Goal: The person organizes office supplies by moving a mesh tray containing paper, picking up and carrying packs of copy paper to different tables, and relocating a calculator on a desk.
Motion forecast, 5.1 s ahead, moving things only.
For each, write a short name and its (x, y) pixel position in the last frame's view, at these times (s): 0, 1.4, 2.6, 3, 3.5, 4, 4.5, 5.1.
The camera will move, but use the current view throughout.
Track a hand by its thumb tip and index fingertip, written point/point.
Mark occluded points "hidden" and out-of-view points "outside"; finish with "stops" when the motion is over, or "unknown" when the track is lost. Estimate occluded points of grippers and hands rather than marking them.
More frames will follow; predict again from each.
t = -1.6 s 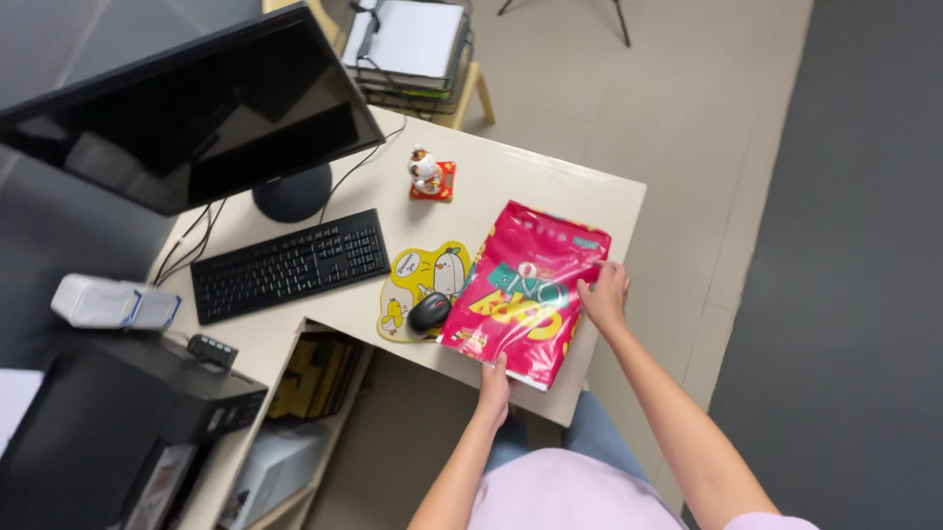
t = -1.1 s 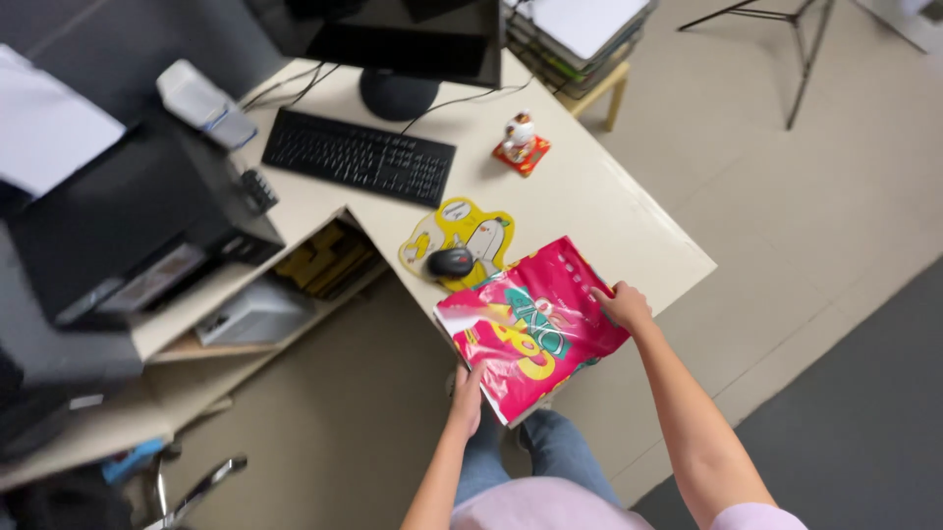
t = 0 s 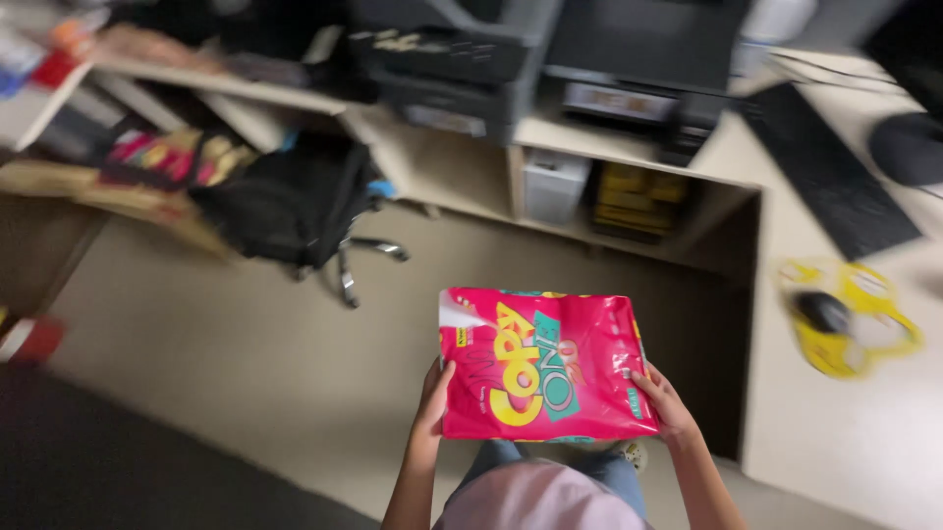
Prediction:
pink Copy One paper pack: (542, 365) (145, 314) (21, 192) (63, 157) (139, 157) (188, 175) (167, 164) (108, 136)
left hand: (451, 364)/(458, 348) (49, 399)/(73, 391) outside outside/(13, 153) (87, 138)/(105, 148) (141, 157)/(146, 168) (132, 163)/(122, 150) (101, 159)/(104, 138)
right hand: (632, 373)/(623, 360) (173, 240)/(174, 234) (44, 151)/(59, 152) (103, 143)/(113, 143) (174, 170)/(181, 169) (214, 186)/(226, 185) (189, 183)/(211, 173) (107, 158)/(122, 134)

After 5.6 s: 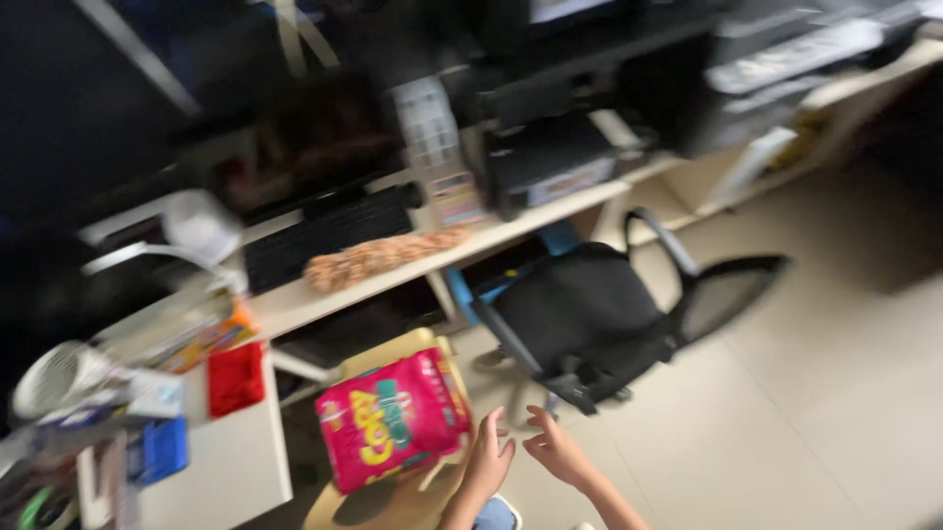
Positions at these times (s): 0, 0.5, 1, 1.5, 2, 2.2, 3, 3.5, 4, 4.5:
left hand: (514, 440)/(500, 407) (667, 460)/(665, 426) (814, 395)/(816, 371) outside (847, 293)/(837, 279) (802, 306)/(784, 291) (538, 454)/(518, 442) (438, 471)/(418, 461) (351, 445)/(339, 439) (293, 407)/(286, 403)
right hand: (527, 443)/(528, 405) (694, 465)/(704, 432) (852, 412)/(860, 387) outside (870, 313)/(855, 276) (824, 320)/(797, 282) (561, 469)/(520, 445) (456, 478)/(418, 465) (360, 450)/(335, 441) (300, 412)/(286, 397)

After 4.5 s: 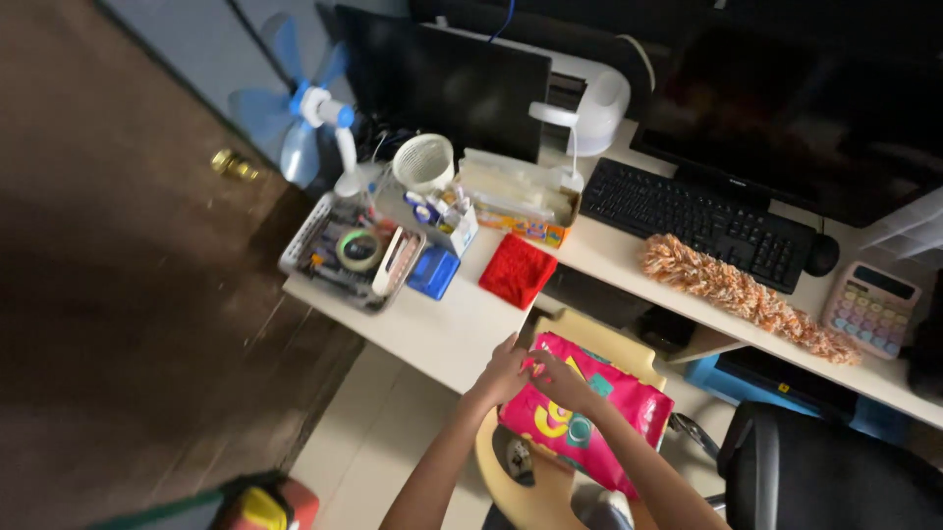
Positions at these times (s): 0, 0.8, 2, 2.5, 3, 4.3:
pastel pink calculator: (871, 308) (871, 308) (871, 308) (871, 308) (869, 300) (696, 287)
fluffy orange duster: (741, 294) (741, 294) (743, 303) (766, 303) (765, 294) (765, 294)
folded red cloth: (517, 271) (519, 284) (507, 289) stops
left hand: (530, 370)/(526, 357) (522, 346)/(519, 324) (738, 348)/(735, 312) (747, 347)/(743, 324) (764, 358)/(762, 351) (651, 330)/(639, 308)
right hand: (533, 380)/(531, 353) (520, 340)/(521, 317) (751, 350)/(764, 337) (792, 338)/(815, 321) (794, 326)/(855, 316) (693, 333)/(692, 314)

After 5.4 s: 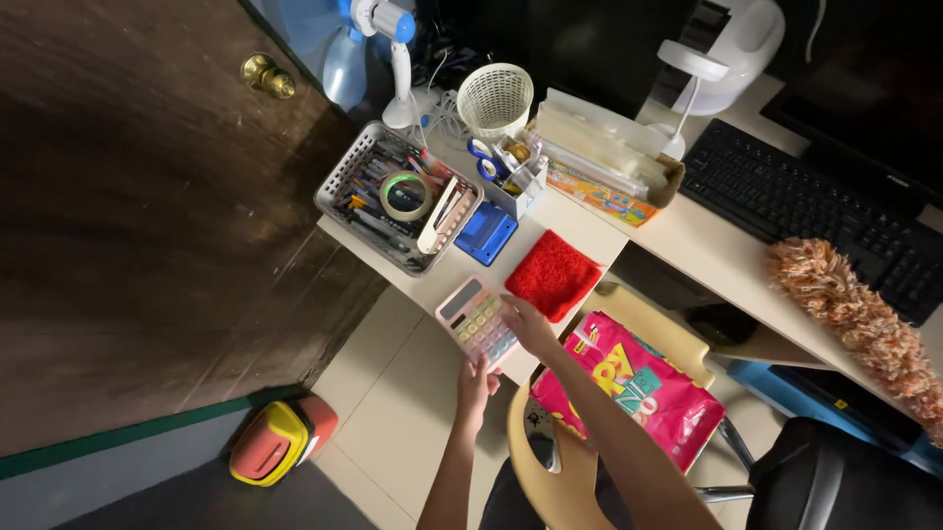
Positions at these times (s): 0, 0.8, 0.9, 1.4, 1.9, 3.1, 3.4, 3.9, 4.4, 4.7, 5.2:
yellow plastic chair: (578, 449) (578, 449) (578, 449) (578, 449) (578, 449) (581, 461) (577, 463) (574, 480) outside outside outside
pastel pink calculator: (479, 322) (497, 312) stops
fluffy orange duster: (862, 327) (862, 327) (862, 327) (894, 361) (892, 340) stops
left hand: (484, 355)/(490, 362) (595, 367)/(602, 358) (645, 373)/(654, 362) (847, 396)/(862, 378) (817, 421)/(833, 397) (532, 432)/(509, 415) (530, 438)/(505, 425) (528, 476)/(502, 473) outside outside outside
right hand: (506, 319)/(505, 296) (599, 367)/(610, 342) (644, 374)/(658, 351) (878, 411)/(914, 394) (812, 433)/(842, 406) (635, 502)/(663, 469) (637, 509)/(643, 474) (640, 484)/(632, 471) outside/(608, 521) outside outside

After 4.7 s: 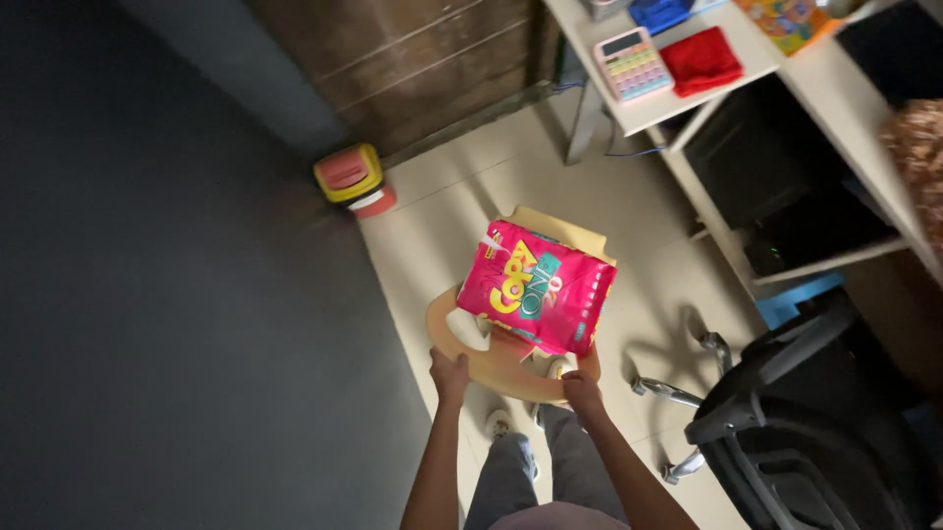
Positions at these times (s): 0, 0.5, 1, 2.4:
yellow plastic chair: (510, 350) (444, 394) (404, 414) (447, 300)
left hand: (464, 353)/(442, 346) (403, 413)/(383, 411) (373, 443)/(356, 448) (596, 330)/(600, 307)
right hand: (565, 381)/(562, 377) (516, 398)/(516, 360) (478, 391)/(473, 373) (660, 337)/(678, 318)

